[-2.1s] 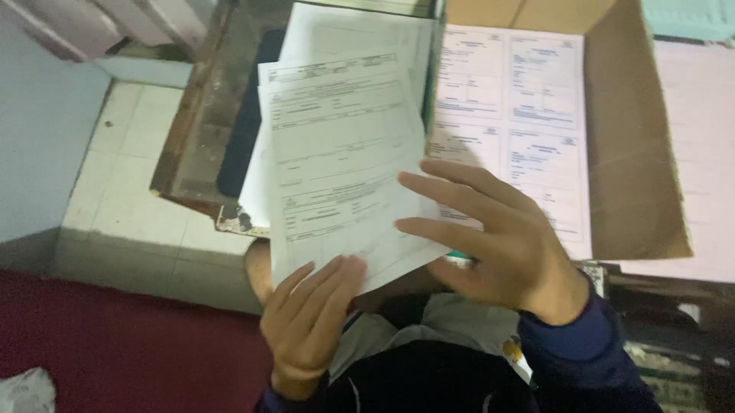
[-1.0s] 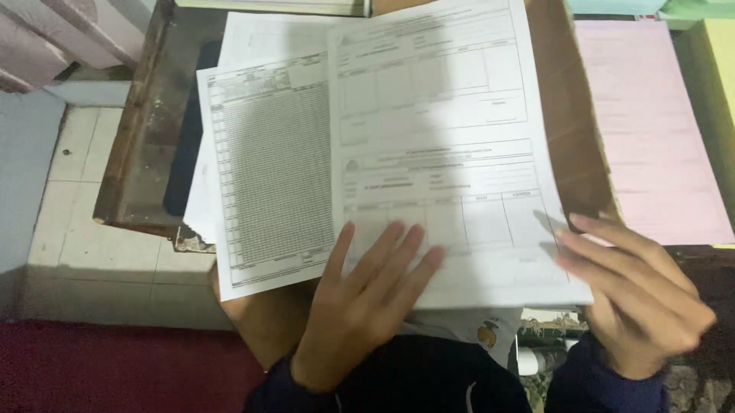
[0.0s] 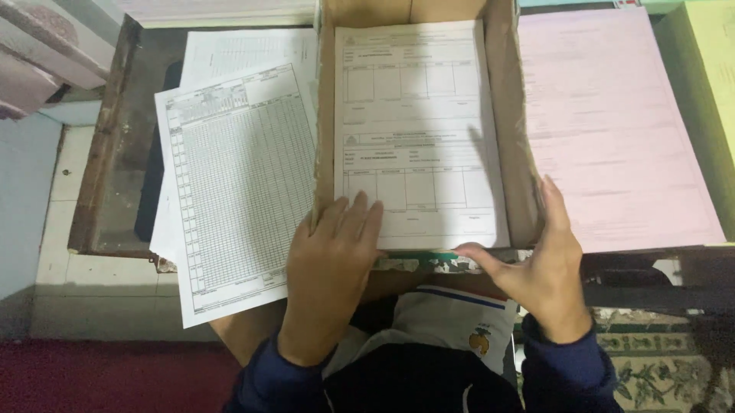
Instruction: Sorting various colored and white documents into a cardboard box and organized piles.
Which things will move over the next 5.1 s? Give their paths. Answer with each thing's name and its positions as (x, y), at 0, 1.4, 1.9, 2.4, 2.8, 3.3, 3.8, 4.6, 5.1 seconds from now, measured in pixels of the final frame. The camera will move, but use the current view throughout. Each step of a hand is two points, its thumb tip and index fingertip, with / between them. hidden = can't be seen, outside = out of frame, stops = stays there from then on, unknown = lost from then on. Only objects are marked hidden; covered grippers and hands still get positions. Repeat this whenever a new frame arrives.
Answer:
white two-part form: (416, 132) (395, 132) (395, 132) hidden hidden hidden hidden hidden hidden
yellow lined form with dark smudge: (714, 80) outside (577, 175) (417, 139) (423, 145) (439, 130) (442, 137) (442, 137) hidden
pink form with faint text: (614, 126) (614, 126) (614, 126) (614, 126) (614, 126) (614, 126) (645, 142) (586, 189) (408, 157)
left hand: (375, 248)/(374, 202) (701, 269)/(726, 254) (564, 271)/(575, 265) (360, 262)/(373, 237) (391, 279)/(384, 233) (418, 260)/(413, 222) (623, 301)/(665, 266) (612, 315)/(630, 315) (364, 269)/(372, 247)
right hand: (460, 248)/(548, 179) (669, 292)/(702, 298) (638, 265)/(665, 276) (508, 239)/(487, 232) (471, 267)/(482, 237) (555, 266)/(565, 255) (650, 275)/(644, 238) (627, 294)/(624, 304) (495, 266)/(480, 270)

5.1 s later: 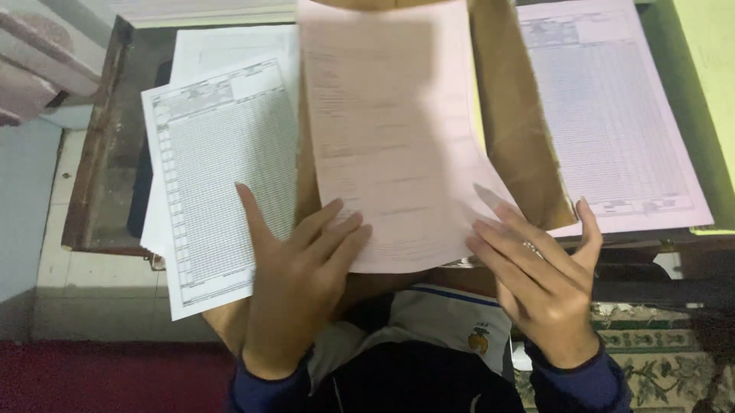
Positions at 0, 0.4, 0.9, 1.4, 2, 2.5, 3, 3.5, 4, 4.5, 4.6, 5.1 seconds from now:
pink form with faint text: (396, 138) (394, 132) (365, 128) (365, 128) (365, 128) hidden hidden hidden hidden hidden hidden hidden
white dense grid form: (224, 186) (224, 186) (224, 186) (243, 168) (264, 180) (426, 144) (412, 128) stops
yellow lined form: (710, 75) (710, 75) (710, 75) (710, 75) (710, 75) (710, 75) (710, 75) (710, 75) (710, 75) outside outside (678, 156)
left hand: (357, 250)/(364, 228) (369, 247)/(359, 223) (361, 284)/(334, 252) (214, 280)/(218, 249) (268, 297)/(270, 266) (389, 272)/(402, 240) (399, 271)/(370, 222) (390, 248)/(376, 212) (531, 272)/(556, 255) (649, 268)/(712, 251) (676, 260)/outside (668, 267)/(691, 272)
right hand: (486, 248)/(471, 250) (465, 248)/(501, 216) (469, 224)/(485, 210) (319, 257)/(288, 221) (307, 241)/(291, 252) (513, 243)/(504, 249) (472, 253)/(492, 214) (484, 261)/(516, 202) outside outside (715, 250)/outside (651, 268)/(659, 295)

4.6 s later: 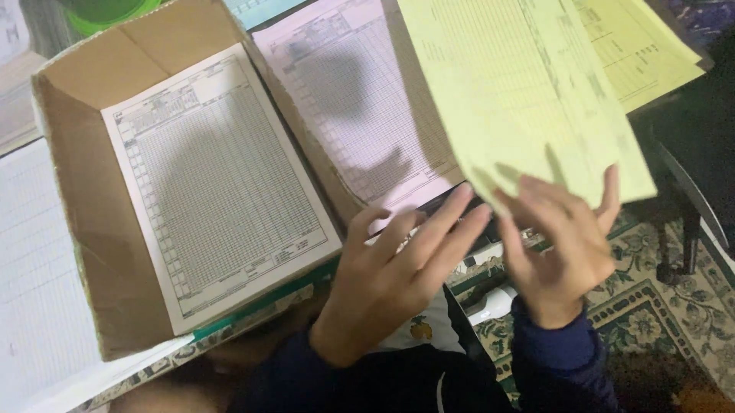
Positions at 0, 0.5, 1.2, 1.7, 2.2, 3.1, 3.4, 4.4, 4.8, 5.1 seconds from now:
yellow lined form: (523, 86) (406, 143) (224, 195) (200, 191) (210, 178) (210, 178) (210, 178) (210, 178) (210, 178) hidden
pink dense grid form: (362, 103) (362, 103) (362, 103) (362, 103) (362, 103) (398, 128) (406, 135) (183, 214) (172, 224) (157, 203)
left hand: (457, 232)/(478, 206) (408, 266)/(413, 271) (163, 368)/(145, 380) (207, 345)/(181, 322) (210, 318)/(192, 301) (406, 251)/(409, 218) (412, 219)/(405, 219) (137, 357)/(131, 345) (223, 362)/(182, 321) (173, 339)/(158, 314)
right hand: (500, 200)/(513, 197) (465, 235)/(470, 262) (355, 247)/(340, 267) (271, 299)/(257, 288) (361, 278)/(341, 289) (433, 235)/(426, 214) (458, 222)/(454, 206) (313, 259)/(282, 277) (287, 318)/(267, 266) (275, 287)/(267, 259)

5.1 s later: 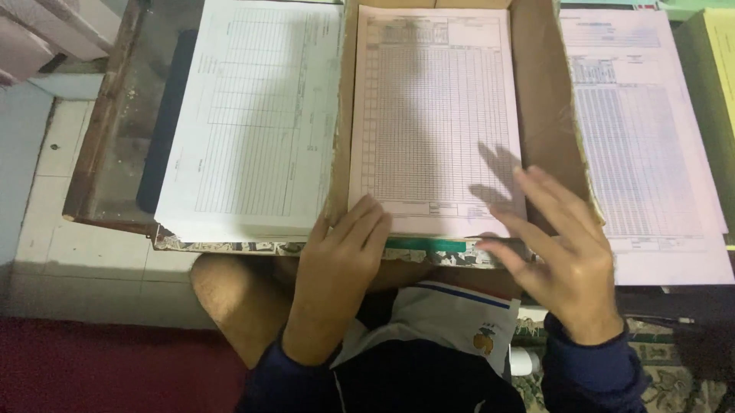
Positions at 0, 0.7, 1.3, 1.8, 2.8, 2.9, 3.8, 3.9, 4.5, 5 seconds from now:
pink dense grid form: (436, 120) (406, 113) (406, 113) (406, 113) (406, 113) (406, 113) hidden hidden hidden hidden
white lined form: (255, 120) (255, 120) (241, 125) (279, 149) (437, 164) (439, 164) (433, 127) stops
left hand: (380, 243)/(386, 216) (365, 259)/(319, 191) (202, 239)/(200, 221) (262, 262)/(258, 260) (406, 288)/(425, 268) (406, 288)/(423, 265) (385, 242)/(315, 177) (377, 239)/(326, 181) (322, 145)/(270, 52) (380, 44)/(371, 12)
right hand: (483, 246)/(500, 218) (465, 222)/(490, 189) (286, 247)/(259, 202) (266, 222)/(267, 227) (492, 301)/(505, 266) (487, 299)/(508, 257) (498, 258)/(575, 172) (516, 237)/(595, 161) (719, 95)/(728, 11) (542, 29)/(521, 2)

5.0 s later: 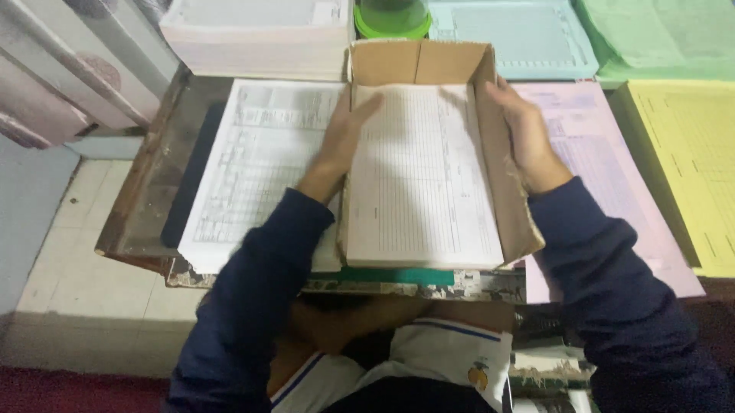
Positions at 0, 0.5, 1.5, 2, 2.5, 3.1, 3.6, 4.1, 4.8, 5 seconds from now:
yellow table form with logo: (695, 166) (695, 166) (695, 166) outside outside outside outside (618, 201) (455, 160) (425, 166)
left hand: (377, 100)/(370, 79) (383, 253)/(380, 179) (442, 279)/(450, 220) (595, 334)/(633, 293) (667, 328)/(718, 286) (706, 297)/outside (678, 289)/(700, 282) (604, 273)/(626, 258) (389, 262)/(407, 230) (391, 263)/(401, 245)
right hand: (494, 91)/(481, 73) (466, 285)/(492, 151) (532, 299)/(589, 243) outside outside (707, 321)/(724, 323) (688, 320)/(701, 316) (653, 312)/(668, 293) (518, 246)/(506, 242) (482, 261)/(475, 246)

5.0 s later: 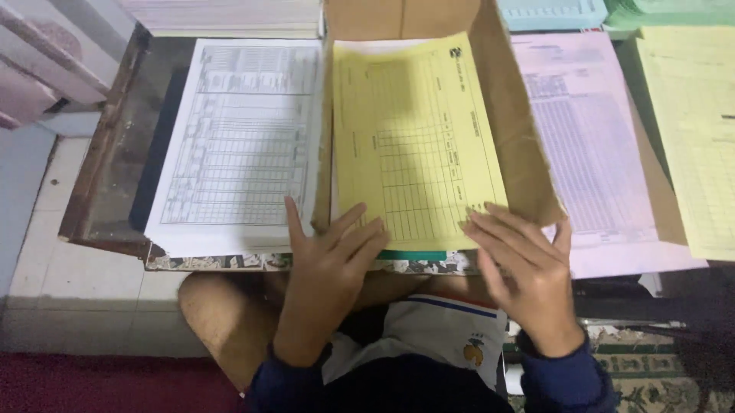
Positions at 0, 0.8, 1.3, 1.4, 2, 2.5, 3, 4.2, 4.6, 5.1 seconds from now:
pink dense grid form: (586, 166) (586, 166) (599, 164) (605, 162) (645, 156) (537, 155) (442, 151) (400, 135) stops
white detailed table form: (243, 140) (243, 140) (243, 140) (243, 140) (243, 140) (243, 140) (243, 140) (243, 140) (243, 140) (224, 152)
left hand: (378, 252)/(387, 233) (390, 249)/(384, 216) (554, 287)/(585, 267) (576, 272)/(617, 250) (695, 271)/(666, 289) (534, 270)/(550, 270) (378, 259)/(386, 246) (349, 260)/(344, 244) (227, 243)/(185, 202) (173, 268)/(178, 255)
right hand: (477, 245)/(469, 230) (490, 256)/(487, 251) (594, 274)/(586, 252) (597, 266)/(596, 252) (606, 260)/(614, 257) (593, 273)/(603, 255) (527, 248)/(504, 244) (455, 248)/(452, 220) (383, 227)/(379, 227) (283, 237)/(246, 225)

